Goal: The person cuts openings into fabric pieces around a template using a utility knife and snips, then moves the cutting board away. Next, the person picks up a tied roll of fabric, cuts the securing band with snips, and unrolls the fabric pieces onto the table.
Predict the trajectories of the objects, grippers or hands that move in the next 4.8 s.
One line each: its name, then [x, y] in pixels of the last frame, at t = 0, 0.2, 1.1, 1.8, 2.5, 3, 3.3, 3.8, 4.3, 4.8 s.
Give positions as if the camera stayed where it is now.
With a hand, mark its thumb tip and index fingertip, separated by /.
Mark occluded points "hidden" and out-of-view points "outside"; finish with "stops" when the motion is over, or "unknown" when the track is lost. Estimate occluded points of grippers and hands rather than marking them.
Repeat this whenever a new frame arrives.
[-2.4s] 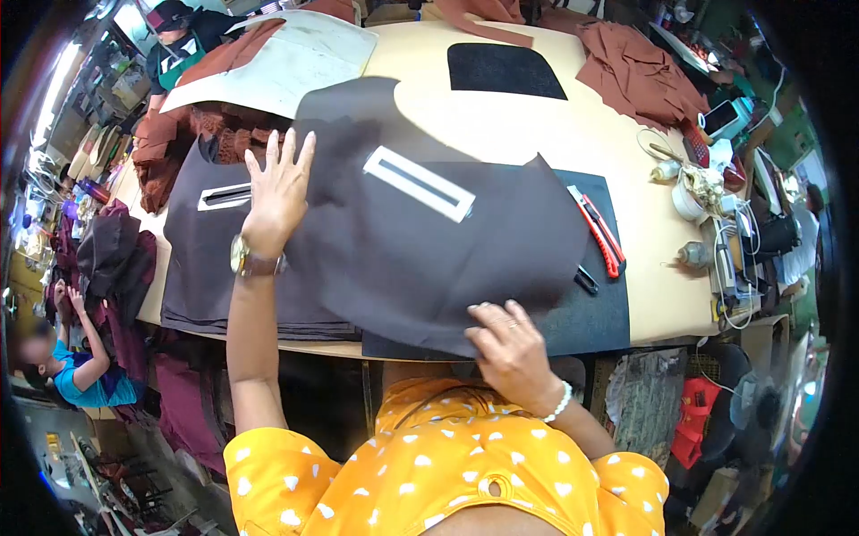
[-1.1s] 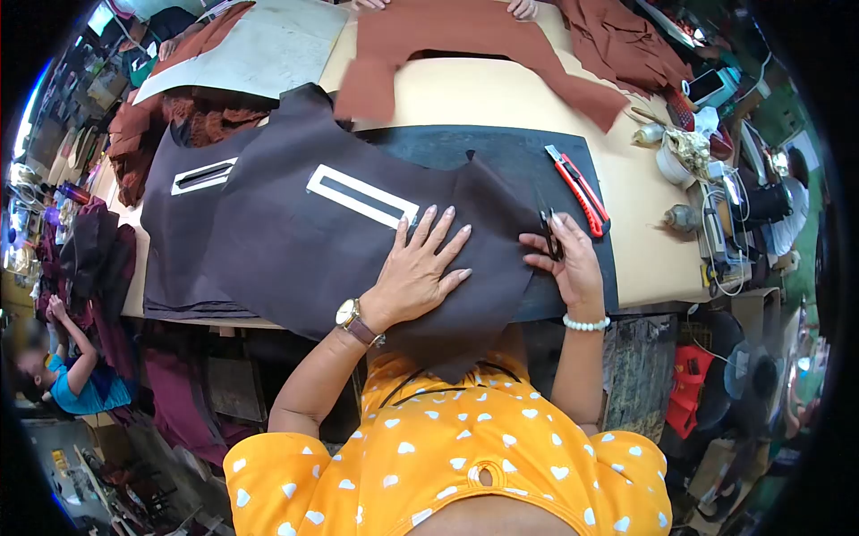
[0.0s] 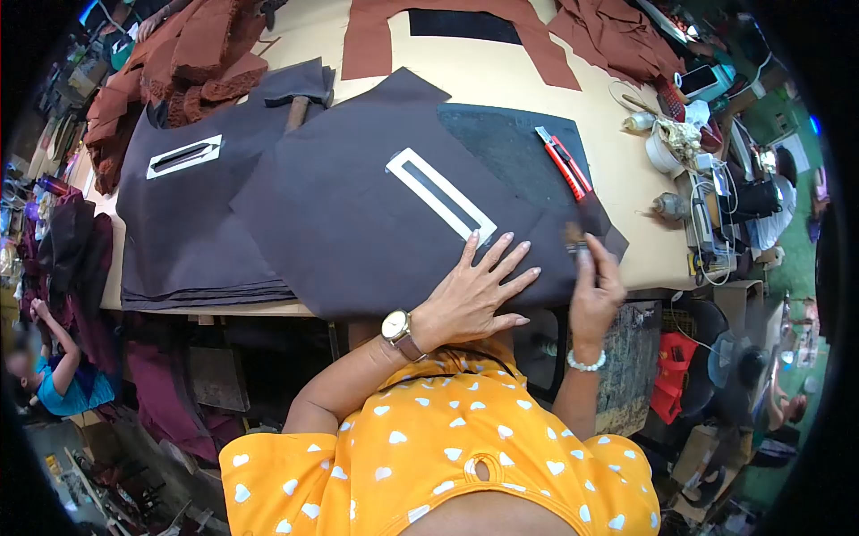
dark fabric panel with white rectangular template: [396, 214] [392, 211] [380, 209] [380, 209] [380, 209] [380, 209] [380, 209] [380, 209] [411, 209] [421, 212]
red utility knife: [565, 163] [565, 163] [443, 183] [431, 179] [424, 167] [441, 183] [470, 208] [542, 185] [549, 164] [549, 164]
black thread snips: [576, 241] [553, 238] [557, 244] [557, 244] [557, 244] [557, 244] [557, 244] [557, 244] [547, 228] [465, 185]
left hand: [525, 322]/[537, 270] [526, 320]/[536, 265] [439, 214]/[383, 150] [438, 213]/[383, 150] [435, 213]/[383, 151] [436, 212]/[380, 152] [436, 212]/[382, 153] [333, 193]/[267, 173] [269, 179]/[273, 176] [340, 165]/[349, 172]
right hand: [590, 253]/[593, 241] [573, 244]/[581, 231] [460, 197]/[450, 166] [458, 200]/[442, 170] [449, 180]/[429, 161] [473, 197]/[448, 176] [507, 228]/[480, 201] [549, 186]/[545, 180] [558, 228]/[566, 217] [469, 160]/[454, 166]

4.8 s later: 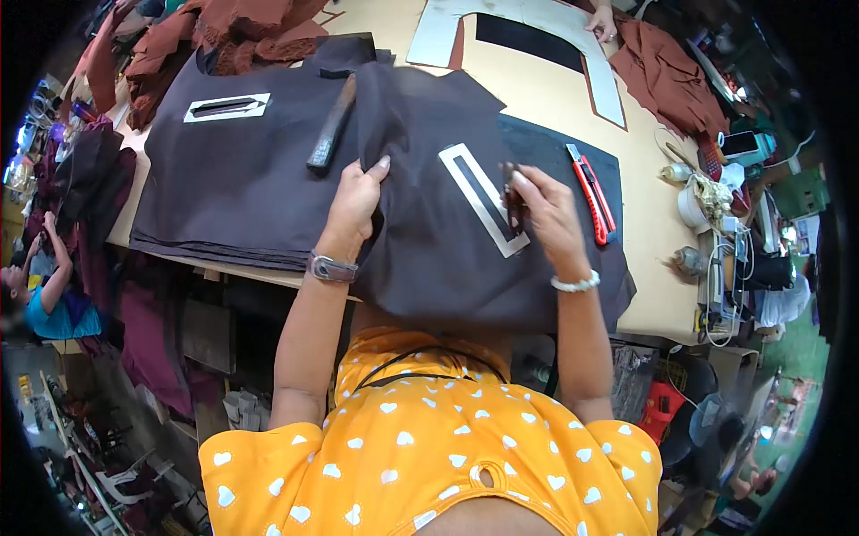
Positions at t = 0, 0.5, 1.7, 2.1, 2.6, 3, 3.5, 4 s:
dark fabric panel with white rectangular template: [456, 214] [438, 218] [439, 207] [441, 212] [446, 215] stops
black thread snips: [513, 198] [472, 280] [474, 260] [476, 264] [479, 280] [481, 280] [491, 281] [520, 299]
left hand: [389, 150]/[394, 159] [398, 206]/[404, 206] [446, 227]/[443, 212] [445, 224]/[446, 222] [449, 226]/[455, 227] [453, 229]/[460, 231] [468, 243]/[462, 225] [461, 228]/[464, 221]
right hand: [518, 175]/[501, 177] [476, 274]/[471, 253] [486, 248]/[489, 246] [485, 253]/[489, 250] [497, 271]/[492, 277] [497, 272]/[496, 276] [502, 270]/[506, 272] [530, 276]/[532, 276]

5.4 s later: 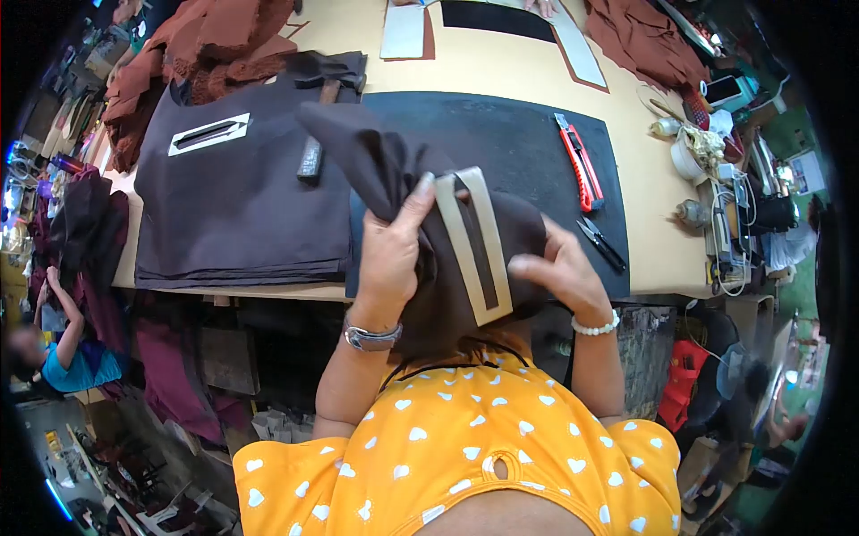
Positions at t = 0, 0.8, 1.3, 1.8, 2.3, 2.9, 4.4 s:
dark fabric panel with white rectangular template: [443, 228] [416, 274] [251, 265] [442, 206] [441, 230] [443, 224] [466, 204]
black thread snips: [601, 244] [601, 244] [605, 234] [512, 250] [504, 254] [503, 250] [584, 251]
left hand: [430, 184]/[433, 173] [326, 243]/[321, 232] [260, 237]/[259, 224] [474, 222]/[473, 212] [469, 203]/[467, 193] [478, 217]/[473, 208] [483, 213]/[471, 192]
right hand: [512, 255]/[504, 218] [580, 226]/[576, 210] [607, 250]/[611, 238] [515, 241]/[500, 233] [516, 247]/[505, 249] [515, 243]/[512, 240] [582, 255]/[588, 239]

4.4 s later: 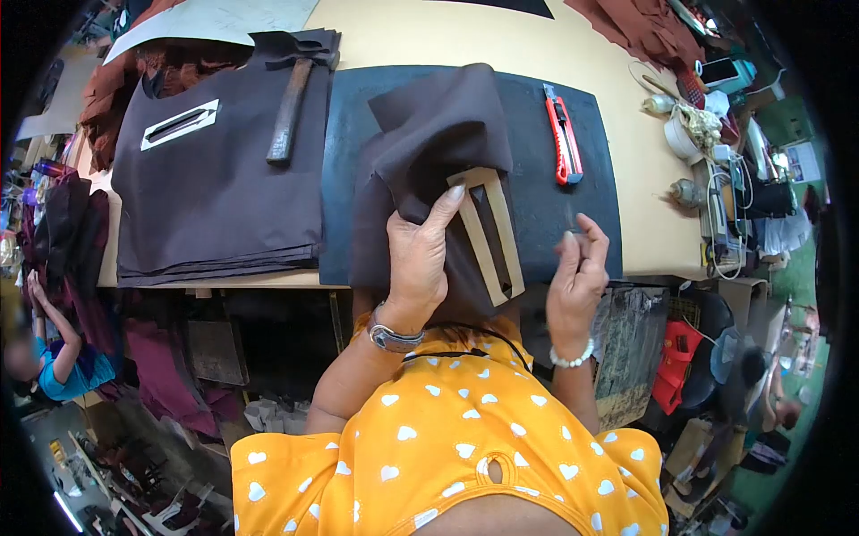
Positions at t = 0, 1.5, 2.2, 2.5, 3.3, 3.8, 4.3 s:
dark fabric panel with white rectangular template: [440, 181] [410, 182] [416, 187] [372, 172] [391, 197] [394, 192] [390, 203]
left hand: [459, 190]/[447, 167] [424, 176]/[423, 160] [334, 74]/[336, 69] [230, 224]/[188, 205] [468, 232]/[475, 222] [462, 234]/[473, 227] [419, 223]/[418, 212]
right hand: [571, 235]/[578, 218] [460, 227]/[467, 191] [506, 279]/[511, 231] [533, 224]/[542, 159] [522, 242]/[518, 209] [515, 234]/[524, 193] [496, 228]/[516, 177]

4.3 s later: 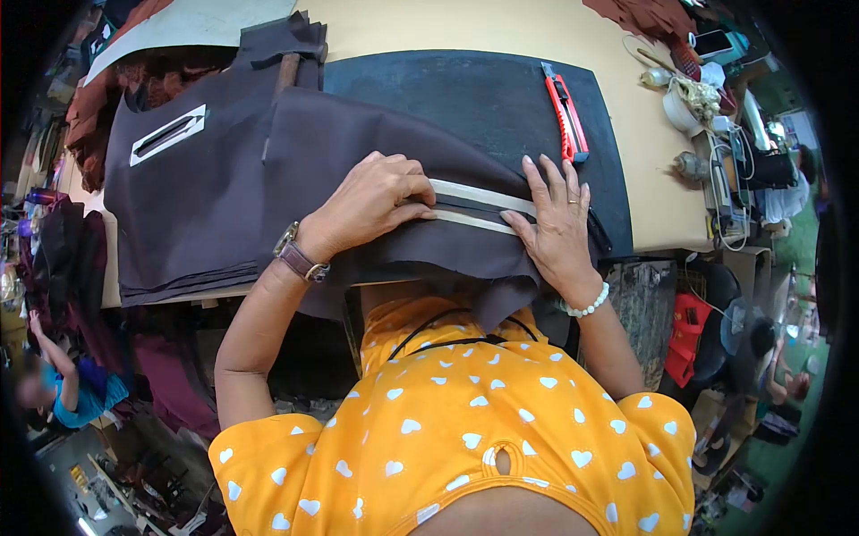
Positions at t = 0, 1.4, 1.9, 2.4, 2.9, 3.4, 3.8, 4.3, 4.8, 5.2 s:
dark fabric panel with white rectangular template: [396, 194] [354, 207] [355, 80] [438, 172] [444, 172] [447, 168] [442, 167] [432, 176] [426, 179] [421, 184]
left hand: [428, 214]/[425, 202] [391, 215]/[385, 203] [397, 140]/[387, 88] [477, 228]/[476, 198] [459, 187]/[447, 180] [455, 199]/[456, 183] [453, 202]/[455, 193] [391, 229]/[385, 219] [389, 229]/[383, 219] [376, 234]/[358, 218]
right hand: [506, 213]/[523, 159] [332, 146]/[347, 117] [504, 3]/outside [634, 177]/[647, 151] [496, 192]/[494, 173] [497, 193]/[492, 171] [495, 179]/[499, 153] [474, 185]/[479, 139] [462, 191]/[463, 141] [411, 204]/[408, 157]

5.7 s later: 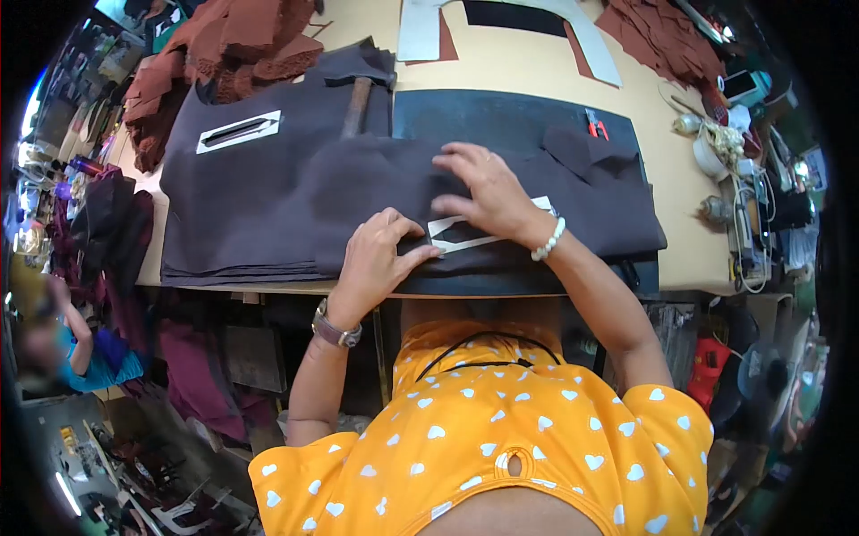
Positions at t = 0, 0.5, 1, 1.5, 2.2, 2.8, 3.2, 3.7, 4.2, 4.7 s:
dark fabric panel with white rectangular template: [470, 201] [472, 203] [275, 204] [263, 49] [200, 148] [227, 181] [220, 181] [245, 171] [262, 162] [262, 162]
wooden-handled hammer: [358, 106] [358, 106] [358, 106] [358, 106] hidden hidden hidden hidden [398, 80] [319, 154]
left hand: [431, 256]/[417, 232] [400, 147]/[392, 141] [174, 180]/[173, 174] [132, 27]/[131, 21] [118, 231]/[115, 213] [150, 255]/[147, 251] [182, 213]/[154, 216] [292, 122]/[272, 104] [304, 127]/[269, 99] [363, 153]/[355, 120]
right hand: [443, 203]/[441, 161] [426, 145]/[427, 130] [558, 104]/[560, 103] outside [381, 136]/[362, 91] [379, 215]/[361, 158] [372, 212]/[357, 162] [364, 128]/[377, 86] [378, 89]/[420, 60] [309, 168]/[312, 112]

